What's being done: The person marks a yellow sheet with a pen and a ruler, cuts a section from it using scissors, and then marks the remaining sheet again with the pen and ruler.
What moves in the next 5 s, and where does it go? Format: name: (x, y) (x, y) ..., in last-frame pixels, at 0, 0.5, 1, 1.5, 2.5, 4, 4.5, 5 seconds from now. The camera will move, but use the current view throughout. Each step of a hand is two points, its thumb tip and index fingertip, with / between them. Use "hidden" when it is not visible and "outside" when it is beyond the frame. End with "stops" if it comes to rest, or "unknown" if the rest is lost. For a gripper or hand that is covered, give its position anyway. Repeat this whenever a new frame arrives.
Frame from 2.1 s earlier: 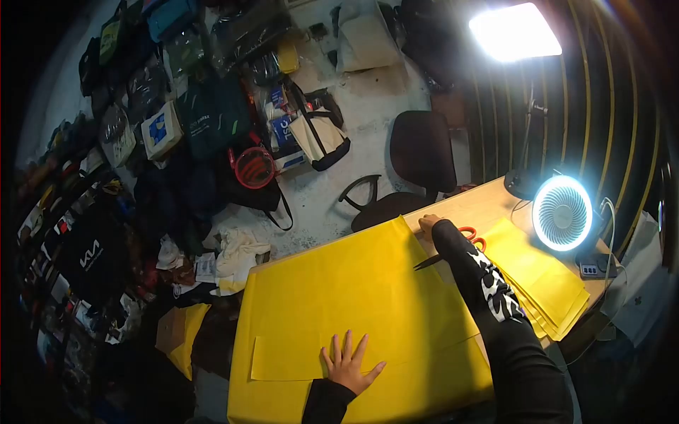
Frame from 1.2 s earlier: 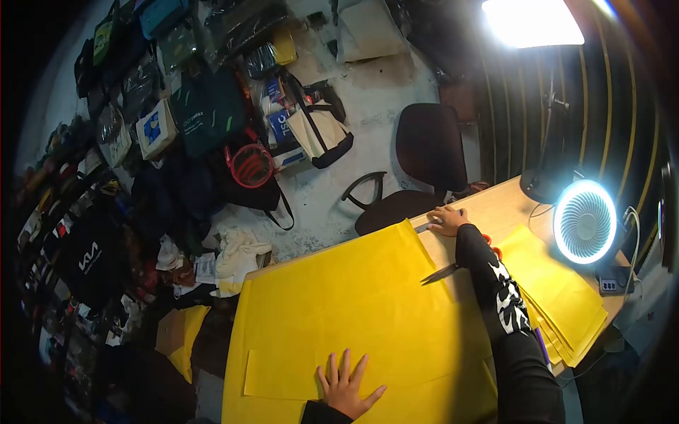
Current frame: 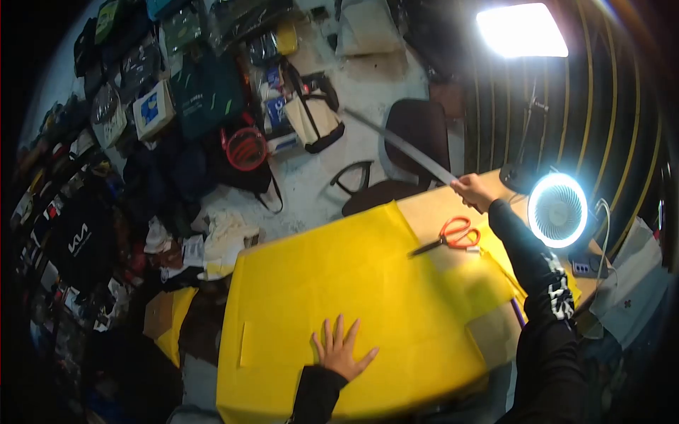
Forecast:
long steel ruler: (405, 147) (415, 269) (393, 339) (391, 351) (378, 327) (377, 315) stops
right hand: (450, 182)/(459, 195) (470, 329)/(470, 342) (433, 420)/(431, 421) outside (402, 403)/(412, 378) (401, 386)/(402, 369) (400, 388)/(403, 372) (402, 391)/(404, 376)

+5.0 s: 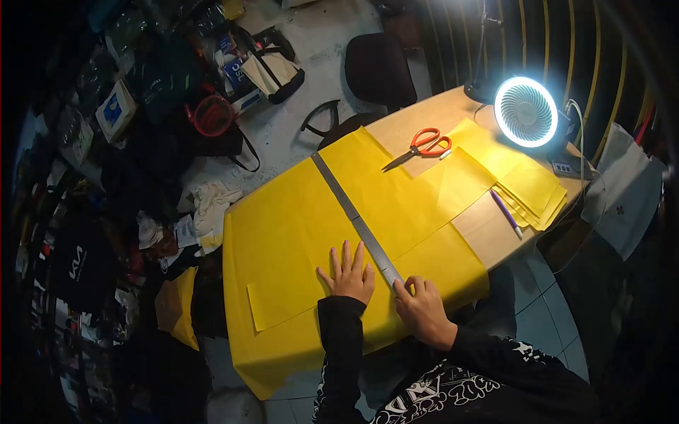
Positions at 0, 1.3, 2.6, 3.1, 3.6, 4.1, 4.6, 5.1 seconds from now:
purple pen: (506, 213) (506, 213) (506, 213) (501, 205) (472, 209) (370, 181) (374, 196) (372, 197)
right hand: (402, 300)/(399, 283) (402, 297)/(402, 288) (402, 297)/(399, 283) (483, 216)/(489, 208) (470, 198)/(468, 178) (362, 191)/(362, 204) (362, 208)/(370, 206) (361, 208)/(369, 208)

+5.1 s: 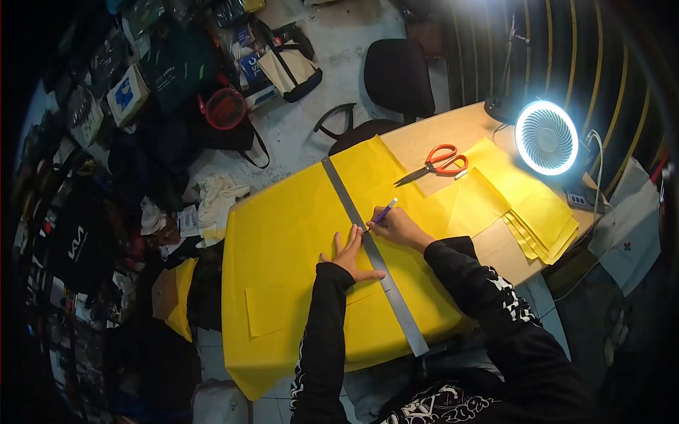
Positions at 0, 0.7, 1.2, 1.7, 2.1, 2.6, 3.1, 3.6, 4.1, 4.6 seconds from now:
purple pen: (382, 214) (382, 214) (382, 214) (383, 214) (385, 212) (412, 245) (417, 254) (415, 259) stops
right hand: (369, 224)/(378, 225) (370, 225)/(378, 225) (370, 225)/(377, 225) (370, 225)/(378, 225) (371, 223)/(378, 223) (394, 261)/(402, 262) (399, 272)/(407, 272) (398, 277)/(407, 275) stops

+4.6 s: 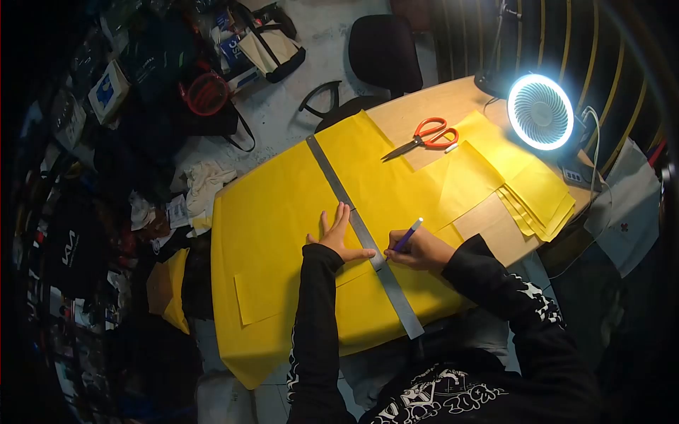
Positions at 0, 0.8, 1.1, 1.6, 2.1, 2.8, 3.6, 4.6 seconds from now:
long steel ruler: hidden hidden hidden (364, 218) (369, 201) (377, 188) (376, 180) (379, 181)
purple pen: (405, 237) (406, 238) (409, 234) (406, 291) (437, 266) (479, 235) (486, 198) (443, 256)
long yellow sheet strip: (366, 241) (366, 241) (366, 241) (366, 241) (366, 241) (366, 236) (328, 229) (328, 266)
right hand: (389, 257)/(397, 254) (388, 257)/(397, 254) (390, 253)/(395, 251) (401, 289)/(395, 269) (432, 258)/(427, 246) (469, 225)/(466, 218) (472, 190)/(476, 183) (425, 262)/(421, 246)

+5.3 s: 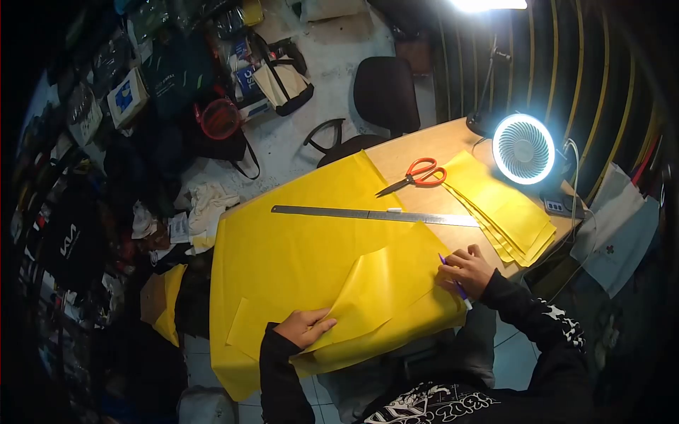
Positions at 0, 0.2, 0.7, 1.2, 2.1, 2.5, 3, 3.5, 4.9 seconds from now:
purple pen: (456, 282) (468, 279) (486, 270) (485, 257) (441, 198) stops
orange-handled scissors: (411, 179) (411, 179) (411, 179) (411, 179) (409, 179) (411, 181) (434, 127) (457, 323) (447, 367)
long yellow sheet strip: (355, 300) (360, 299) (360, 295) (353, 288) (338, 302) (338, 302) (338, 302) (338, 302) (392, 310)
left hand: (334, 322)/(333, 317) (348, 321)/(347, 309) (363, 308)/(351, 285) (361, 292)/(345, 267) (376, 320)/(357, 293) (374, 319)/(355, 292) (375, 319)/(352, 292) (399, 350)/(393, 339) (376, 343)/(386, 345)
right hand: (444, 284)/(445, 274) (457, 277)/(459, 267) (480, 263)/(483, 257) (483, 254)/(481, 245) (426, 176)/(423, 171) (422, 176)/(422, 173) (448, 147)/(454, 142) (472, 342)/(455, 344) (445, 384)/(445, 381)

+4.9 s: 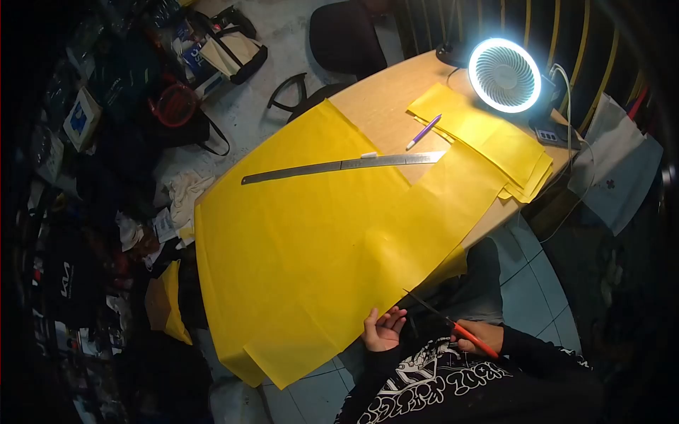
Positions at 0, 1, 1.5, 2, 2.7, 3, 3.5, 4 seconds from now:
orange-handled scissors: (454, 324) (429, 317) (426, 316) (424, 317) (422, 317) (423, 317) (419, 313) (418, 313)
left hand: (372, 308)/(384, 308) (399, 304)/(385, 297) (402, 309)/(378, 293) (404, 309)/(386, 295) (400, 305)/(393, 296) (400, 303)/(390, 293) (403, 306)/(385, 290) (403, 307)/(388, 294)
right hand: (454, 346)/(454, 340) (436, 340)/(428, 331) (430, 342)/(427, 327) (428, 340)/(426, 330) (427, 337)/(429, 335) (424, 336)/(430, 333) (425, 330)/(427, 333) (422, 329)/(425, 333)

